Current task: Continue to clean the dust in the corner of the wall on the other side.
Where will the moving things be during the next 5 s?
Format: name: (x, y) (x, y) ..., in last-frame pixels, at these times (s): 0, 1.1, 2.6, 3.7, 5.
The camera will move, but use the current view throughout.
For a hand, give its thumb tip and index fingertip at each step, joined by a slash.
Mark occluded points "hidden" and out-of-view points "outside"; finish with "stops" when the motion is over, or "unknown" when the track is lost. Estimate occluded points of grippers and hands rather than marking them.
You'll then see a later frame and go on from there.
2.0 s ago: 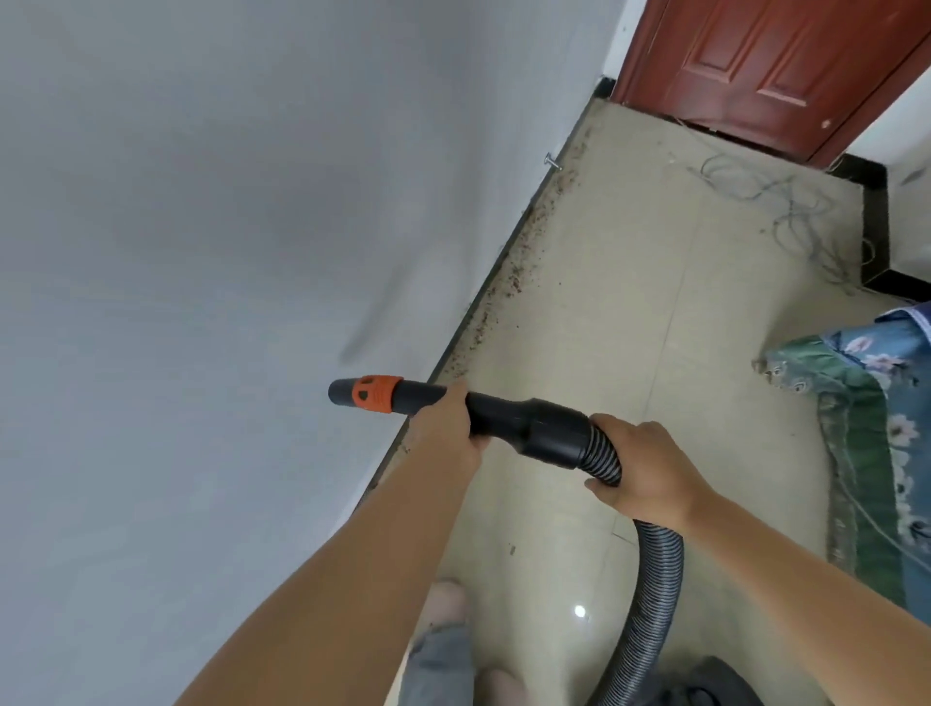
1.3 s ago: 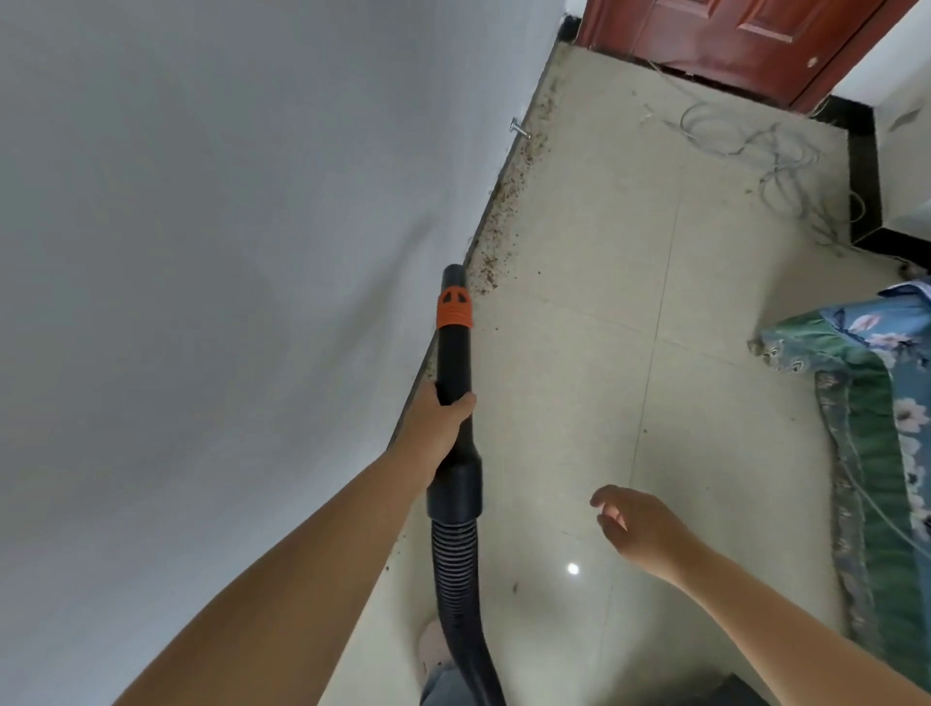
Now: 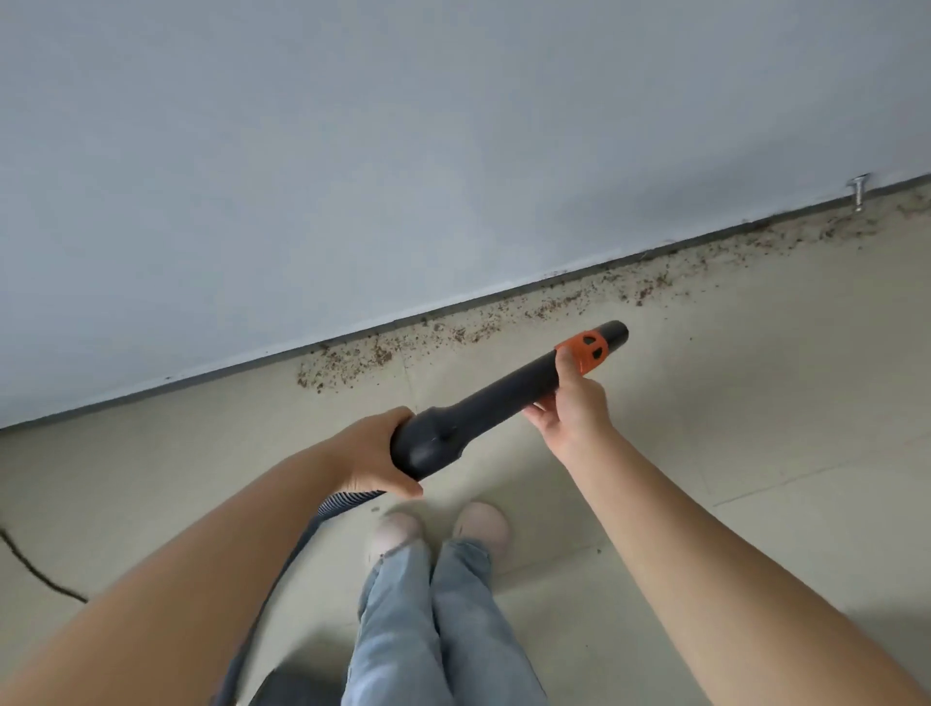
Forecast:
black vacuum hose with orange-ringed nozzle: (429, 441) (306, 492) (265, 479) (285, 459) (233, 495)
left hand: (418, 492)/(423, 444) (315, 509)/(299, 494) (277, 515)/(256, 501) (287, 475)/(267, 470) (247, 507)/(222, 510)
right hand: (548, 349)/(543, 367) (320, 442)/(346, 429) (262, 446)/(287, 424) (280, 419)/(305, 399) (210, 467)/(231, 427)

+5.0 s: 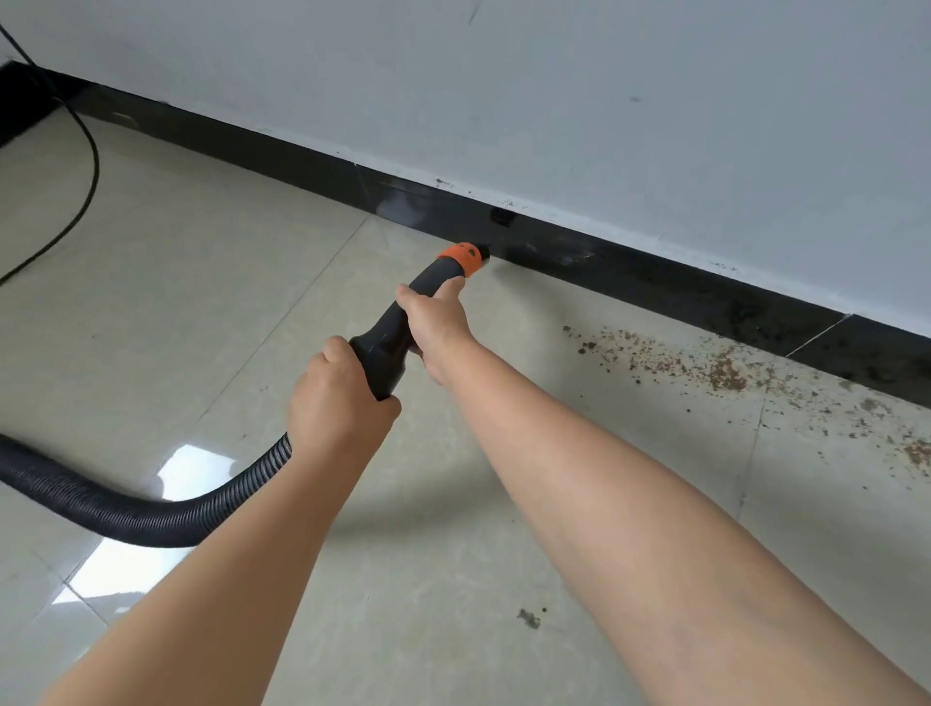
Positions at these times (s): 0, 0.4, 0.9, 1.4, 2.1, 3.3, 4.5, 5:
black vacuum hose with orange-ringed nozzle: (375, 361) (377, 356) (402, 403) (451, 403) (372, 401) (397, 405) (415, 423) (371, 432)
left hand: (377, 395)/(346, 364) (376, 388)/(346, 357) (393, 436)/(377, 387) (437, 439)/(416, 397) (368, 439)/(336, 407) (385, 447)/(376, 395) (409, 468)/(397, 413) (360, 483)/(357, 426)
right hand: (394, 288)/(456, 278) (394, 289)/(453, 282) (448, 334)/(517, 341) (484, 336)/(542, 336) (383, 323)/(433, 319) (455, 340)/(510, 359) (476, 355)/(529, 371) (440, 369)/(505, 391)

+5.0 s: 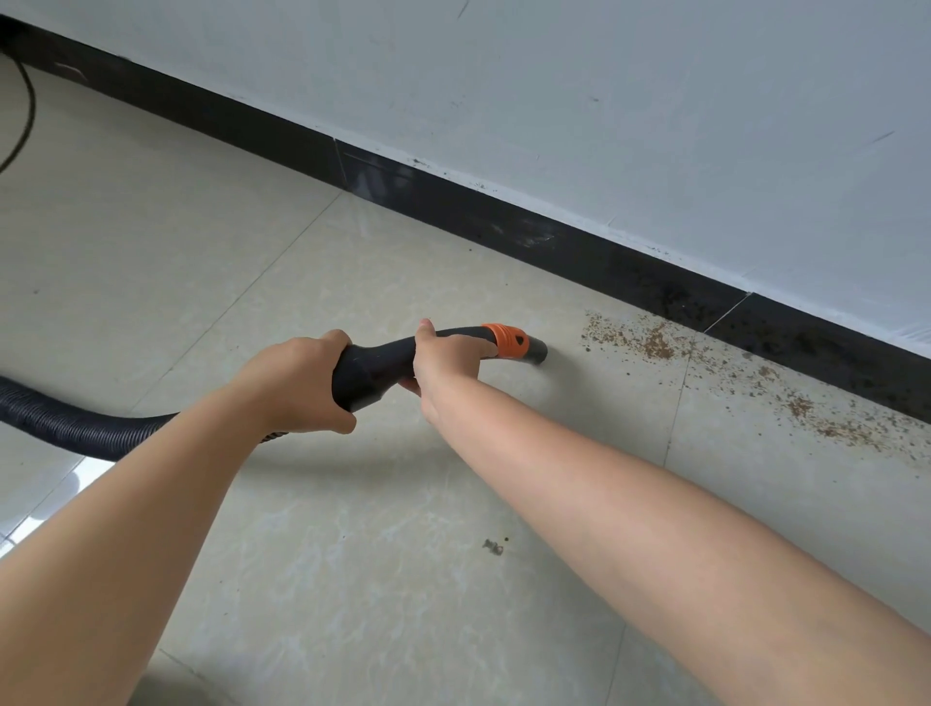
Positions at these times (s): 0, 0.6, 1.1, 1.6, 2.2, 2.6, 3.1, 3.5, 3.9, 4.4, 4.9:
black vacuum hose with orange-ringed nozzle: (356, 376) (397, 346) (403, 343) (421, 355) (450, 355) (428, 363) (417, 378) (428, 361) (419, 374) (420, 361) (469, 368)
left hand: (348, 416)/(345, 367) (388, 375)/(364, 339) (397, 370)/(378, 335) (411, 386)/(404, 343) (440, 386)/(431, 340) (419, 395)/(415, 351) (411, 408)/(400, 364) (422, 388)/(403, 352) (416, 399)/(398, 364) (417, 392)/(395, 355) (462, 398)/(451, 358)
right hand: (421, 322)/(476, 349) (426, 286)/(454, 292) (439, 286)/(470, 288) (471, 310)/(515, 320) (499, 314)/(535, 322) (485, 323)/(529, 334) (469, 327)/(521, 335) (465, 310)/(501, 310) (465, 317)/(508, 317) (451, 301)/(483, 298) (516, 324)/(545, 327)

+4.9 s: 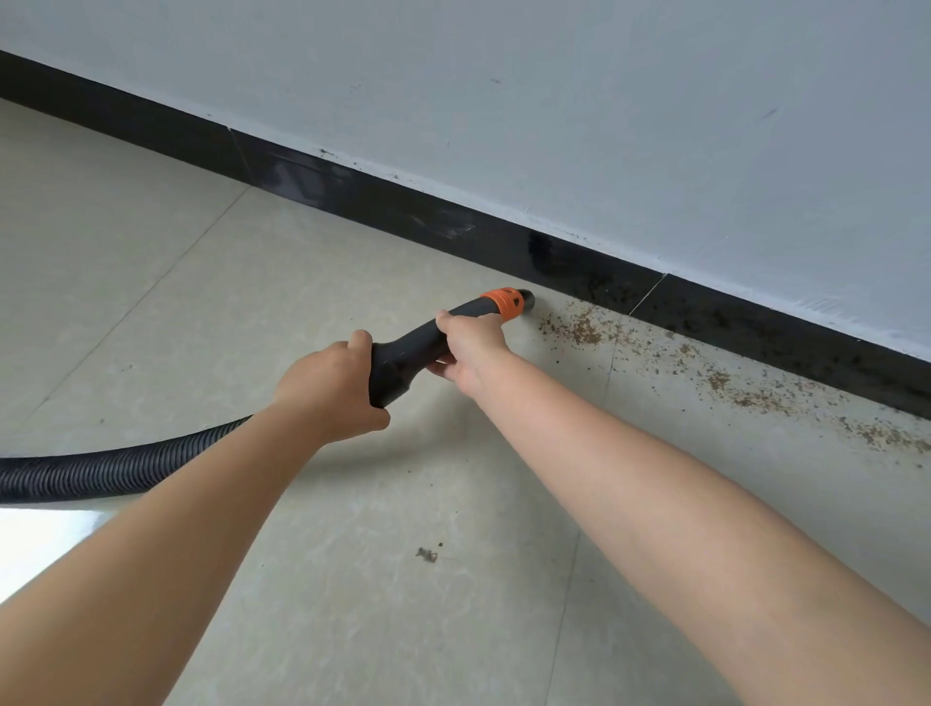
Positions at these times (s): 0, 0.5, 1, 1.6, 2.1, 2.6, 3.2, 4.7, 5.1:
black vacuum hose with orange-ringed nozzle: (387, 371) (438, 358) (461, 358) (424, 370) (251, 386) (239, 395) (377, 356) (365, 360) (348, 350)
left hand: (379, 404)/(362, 363) (429, 388)/(415, 348) (453, 386)/(441, 346) (420, 394)/(404, 357) (249, 415)/(217, 378) (238, 425)/(207, 384) (369, 382)/(347, 343) (356, 384)/(334, 348) (342, 377)/(314, 343)
right hand: (434, 321)/(468, 320) (482, 313)/(510, 313) (507, 315)/(539, 315) (476, 319)/(519, 321) (297, 311)/(374, 297) (291, 330)/(359, 317) (417, 308)/(443, 301) (409, 308)/(445, 301) (381, 293)/(420, 285)

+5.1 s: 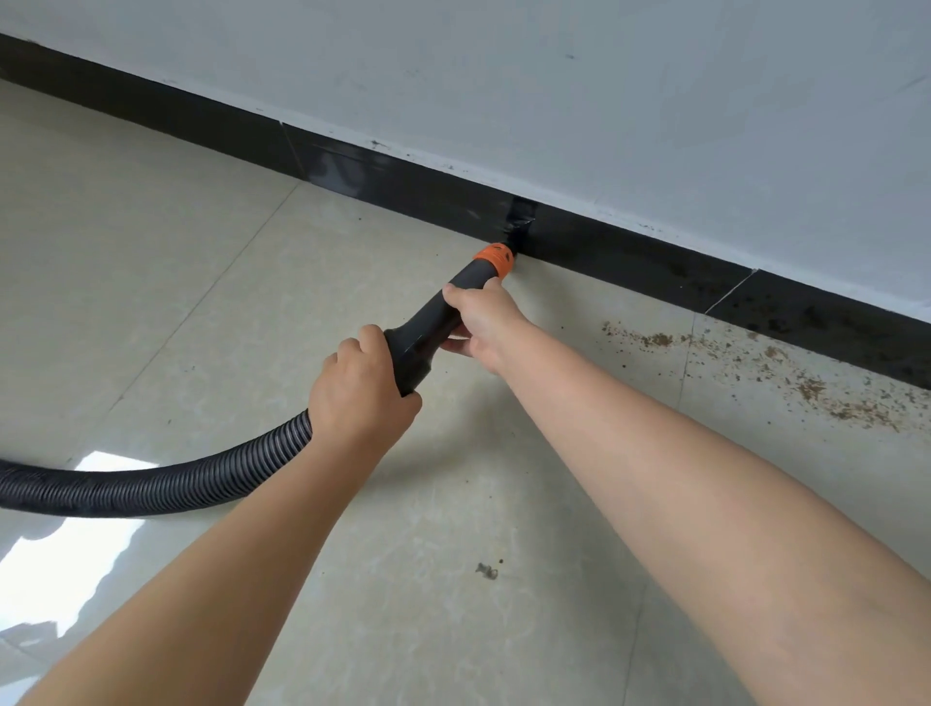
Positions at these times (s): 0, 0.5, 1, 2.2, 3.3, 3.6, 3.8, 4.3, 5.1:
black vacuum hose with orange-ringed nozzle: (406, 357) (459, 364) (329, 379) (347, 366) (435, 360) (459, 357) (476, 356) (527, 353) (578, 360)
left hand: (401, 387)/(373, 350) (440, 385)/(425, 344) (320, 411)/(295, 380) (337, 397)/(330, 348) (422, 395)/(420, 345) (446, 391)/(445, 341) (465, 391)/(463, 340) (514, 386)/(511, 337) (561, 388)/(553, 342)
right hand: (440, 296)/(478, 285) (486, 317)/(509, 312) (360, 319)/(398, 307) (393, 320)/(423, 325) (485, 320)/(510, 334) (507, 319)/(532, 334) (525, 322)/(548, 336) (575, 321)/(593, 332) (620, 329)/(628, 332)

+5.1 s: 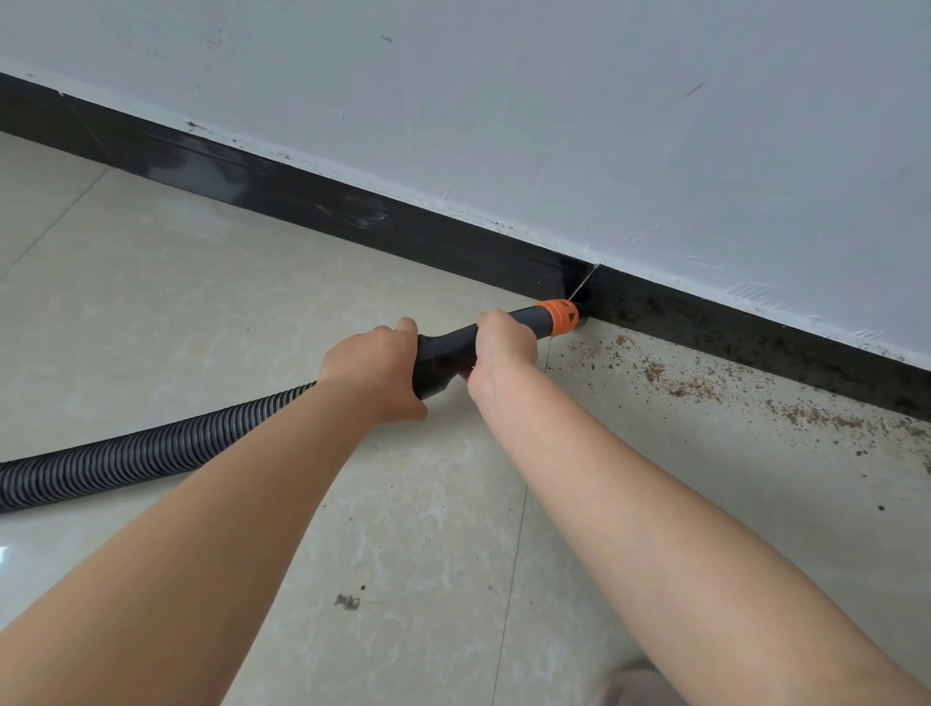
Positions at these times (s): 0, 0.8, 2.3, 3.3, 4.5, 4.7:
black vacuum hose with orange-ringed nozzle: (432, 364) (230, 397) (196, 417) (390, 425) (448, 438) (427, 436)
left hand: (414, 395)/(403, 347) (223, 436)/(209, 377) (177, 464)/(179, 399) (380, 467)/(367, 417) (445, 483)/(425, 433) (426, 481)/(405, 431)
right hand: (471, 330)/(485, 331) (288, 337)/(340, 346) (249, 378)/(284, 382) (436, 386)/(449, 388) (503, 384)/(507, 403) (483, 378)/(491, 397)

